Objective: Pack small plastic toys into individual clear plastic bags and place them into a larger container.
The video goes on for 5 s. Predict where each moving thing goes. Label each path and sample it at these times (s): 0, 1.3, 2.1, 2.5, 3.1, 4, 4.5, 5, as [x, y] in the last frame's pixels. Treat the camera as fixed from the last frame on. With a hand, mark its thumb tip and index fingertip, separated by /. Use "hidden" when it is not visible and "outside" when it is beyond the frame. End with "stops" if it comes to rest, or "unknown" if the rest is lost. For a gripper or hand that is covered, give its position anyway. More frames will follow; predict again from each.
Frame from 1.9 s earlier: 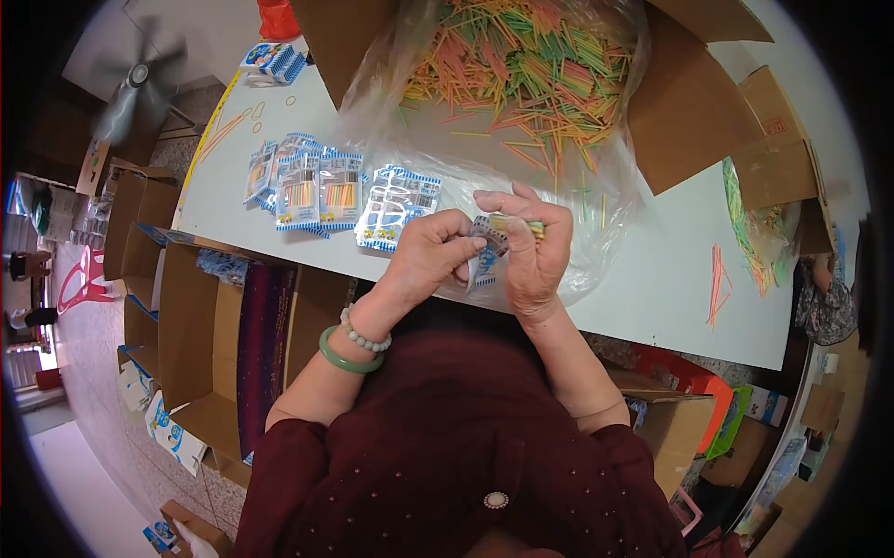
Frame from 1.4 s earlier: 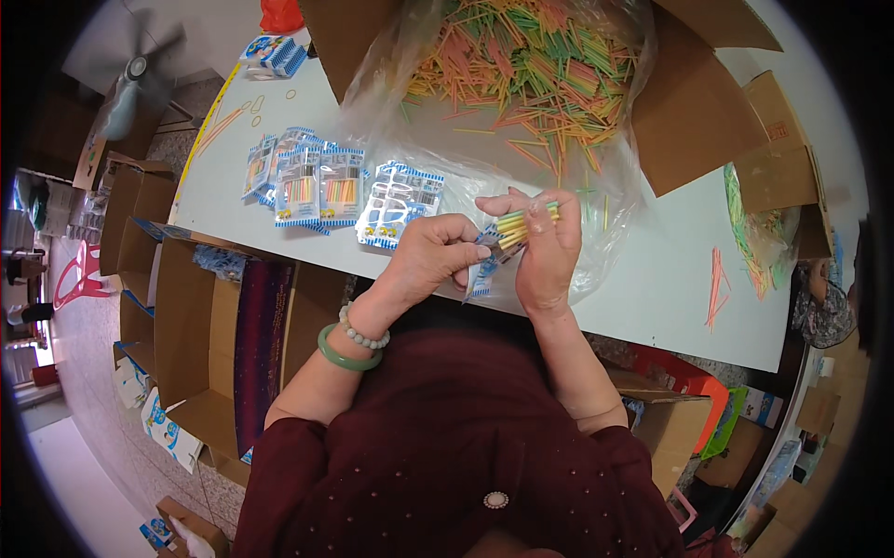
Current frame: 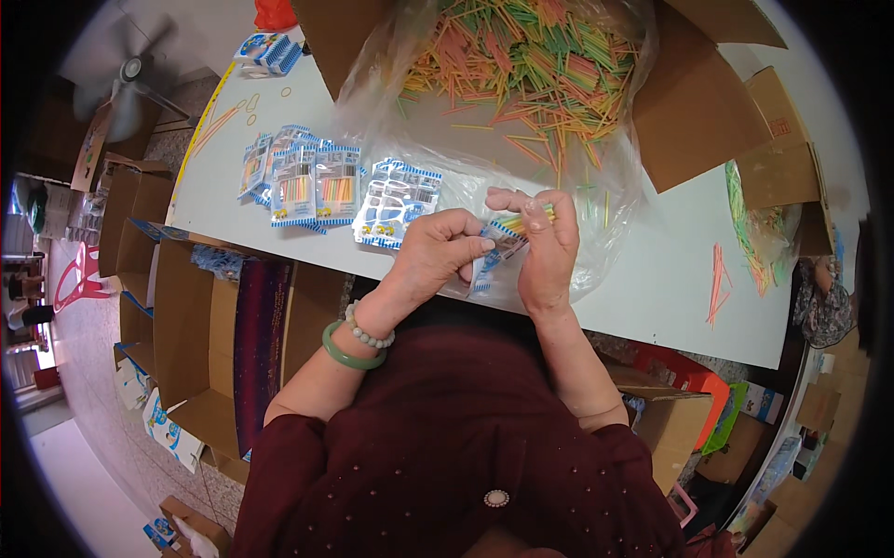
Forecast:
small blue and clear packet: [490, 259] [505, 210] [505, 228] [331, 186] [312, 170] hidden hidden hidden
left hand: [490, 244]/[483, 249] [493, 218]/[495, 210] [500, 221]/[501, 218] [353, 186]/[346, 185] [327, 158]/[316, 155] [279, 154]/[276, 157] [296, 187]/[289, 165] [284, 202]/[264, 167]
right hand: [533, 202]/[531, 204] [522, 213]/[518, 205] [499, 236]/[496, 230] [469, 236]/[466, 235] [435, 244]/[436, 238] [338, 192]/[359, 191] [329, 199]/[351, 186] [324, 195]/[328, 155]

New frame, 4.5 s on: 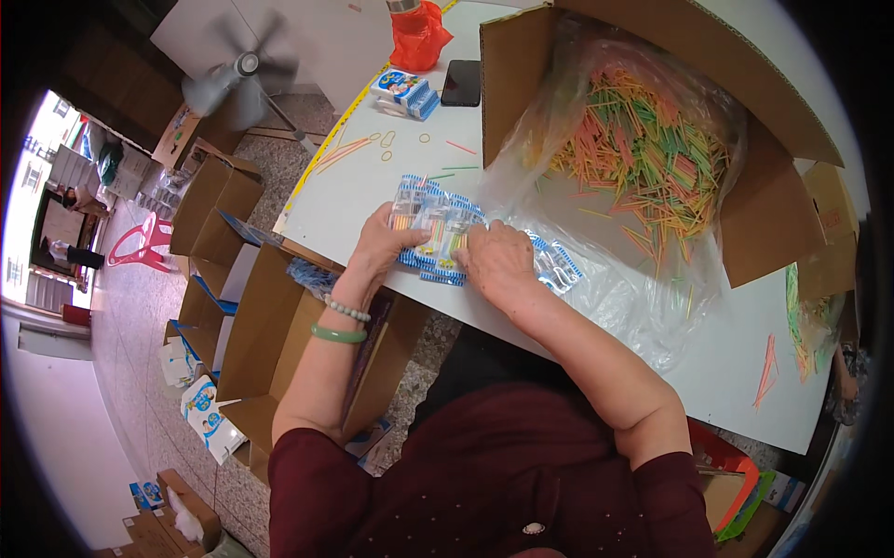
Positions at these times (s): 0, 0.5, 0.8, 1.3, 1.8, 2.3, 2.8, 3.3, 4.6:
stack of filled blue packets: [436, 229] [430, 237] [438, 231] [432, 234] [434, 245] [400, 287] [281, 307] [340, 325] [340, 311]
left hand: [429, 236]/[421, 211] [426, 249]/[405, 210] [437, 264]/[420, 203] [445, 276]/[425, 217] [450, 283]/[429, 225] [428, 314]/[406, 267] [304, 329]/[288, 295] [362, 341]/[359, 313] [350, 341]/[343, 339]
right hand: [459, 255]/[480, 247] [461, 252]/[465, 214] [470, 257]/[460, 206] [456, 266]/[445, 206] [453, 274]/[442, 218] [432, 300]/[427, 257] [309, 316]/[305, 285] [362, 332]/[365, 328] [463, 154]/[478, 137]

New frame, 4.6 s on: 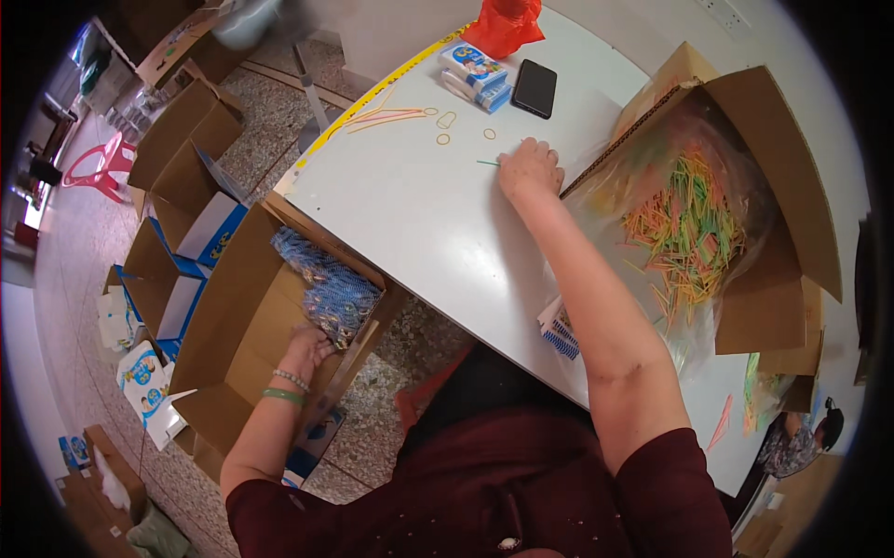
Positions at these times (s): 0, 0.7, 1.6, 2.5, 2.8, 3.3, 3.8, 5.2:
stack of empty blue packets: [560, 329] [560, 329] [561, 301] [553, 299] [557, 297] [564, 299] [568, 303] [616, 299]
large clear plastic liner bag: [643, 258] [643, 258] [643, 258] [648, 301] [644, 291] [641, 300] [664, 287] [664, 287]
left hand: [323, 331]/[316, 327] [273, 291]/[264, 273] [542, 293]/[526, 279] [510, 278]/[506, 259] [514, 281]/[514, 264] [521, 284]/[519, 268] [523, 283]/[520, 270] [646, 327]/[658, 305]
right hand: [512, 161]/[531, 149] [488, 215]/[484, 204] [656, 332]/[657, 322] [684, 351]/[701, 343] [655, 318]/[656, 295] [674, 365]/[676, 356] [670, 288]/[673, 276] [628, 314]/[628, 296]

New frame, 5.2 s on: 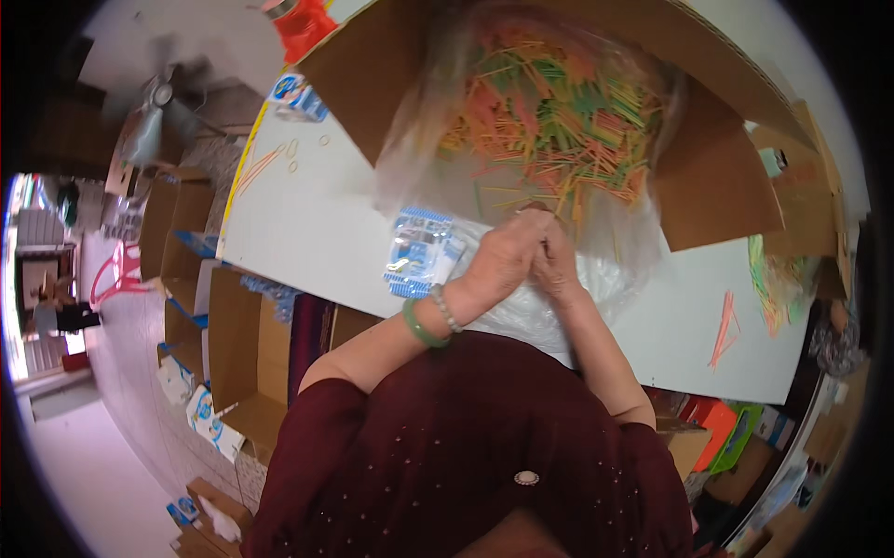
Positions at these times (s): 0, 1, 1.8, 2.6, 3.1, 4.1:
bundle of colored sticks: hidden [514, 226] [537, 235] [530, 241] [526, 245] [554, 223]
small blue and clear packet: hidden hidden [415, 240] [491, 242] [490, 251] [511, 268]
left hand: [539, 247]/[547, 219] [499, 208]/[497, 209] [411, 243]/[389, 239] [482, 238]/[484, 231] [487, 247]/[479, 252] [510, 267]/[495, 269]
right hand: [523, 238]/[522, 217] [528, 228]/[529, 218] [531, 234]/[534, 229] [505, 242]/[500, 237] [506, 243]/[507, 246] [575, 199]/[566, 204]

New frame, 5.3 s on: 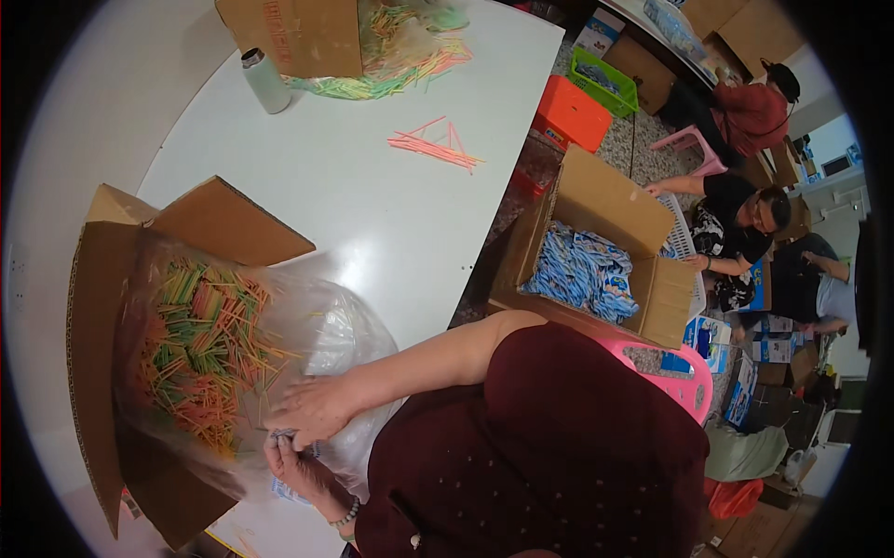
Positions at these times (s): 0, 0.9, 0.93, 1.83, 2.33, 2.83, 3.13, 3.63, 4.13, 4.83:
bundle of colored sticks: hidden [313, 419] [315, 417] [305, 483] [302, 512] [308, 522] [309, 518] [300, 495] [290, 460] hidden
small blue and clear packet: [291, 441] [309, 428] [311, 426] [297, 450] [291, 515] [301, 524] [300, 520] [285, 497] [286, 481] [307, 460]
left hand: [284, 440]/[280, 427] [321, 431]/[309, 424] [321, 430]/[309, 424] [299, 458]/[293, 446] [280, 518]/[278, 510] [285, 525]/[279, 521] [291, 523]/[283, 517] [284, 494]/[271, 485] [314, 459]/[304, 455] [331, 439]/[324, 432]
right hand: [295, 444]/[286, 426] [326, 418]/[313, 413] [326, 419]/[313, 415] [316, 435]/[308, 425] [254, 363]/[243, 349] [265, 338]/[241, 344] [263, 347]/[240, 354] [300, 483]/[291, 479] [272, 467]/[266, 466] [297, 441]/[290, 437]

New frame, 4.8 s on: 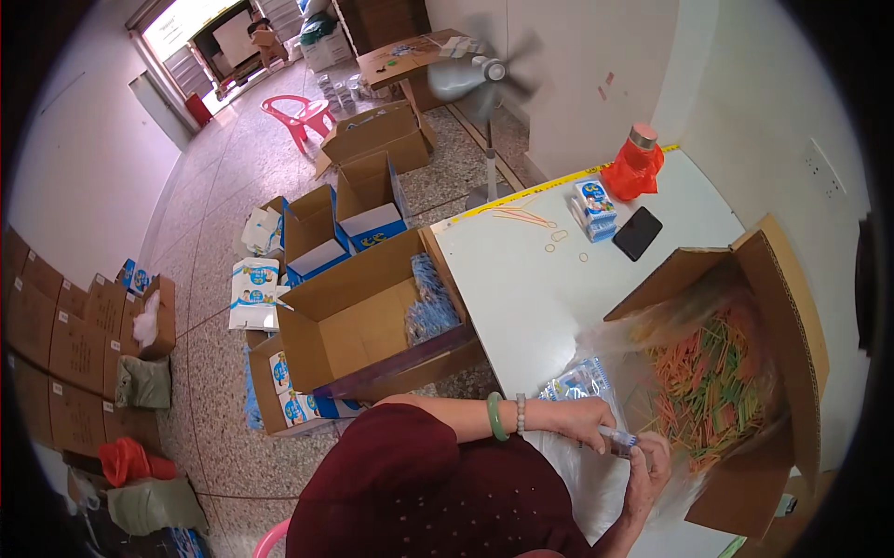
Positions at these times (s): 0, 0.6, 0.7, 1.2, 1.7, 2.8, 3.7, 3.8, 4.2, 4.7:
small blue and clear packet: [615, 441] [597, 452] [598, 454] [600, 453] [593, 455] [600, 458] [598, 450] [598, 450] [590, 461] [630, 438]
left hand: [597, 451]/[602, 445] [585, 459]/[591, 449] [585, 461]/[591, 451] [596, 461]/[598, 455] [588, 465]/[591, 457] [594, 461]/[592, 451] [584, 404]/[584, 407] [585, 426]/[586, 421] [584, 457]/[594, 446] [615, 436]/[612, 419]
right hand: [633, 451]/[637, 445] [613, 467]/[611, 460] [622, 461]/[617, 456] [612, 463]/[615, 451] [601, 461]/[603, 452] [622, 468]/[624, 465] [644, 473]/[641, 477] [642, 475]/[640, 478] [636, 478]/[634, 482] [637, 456]/[651, 443]

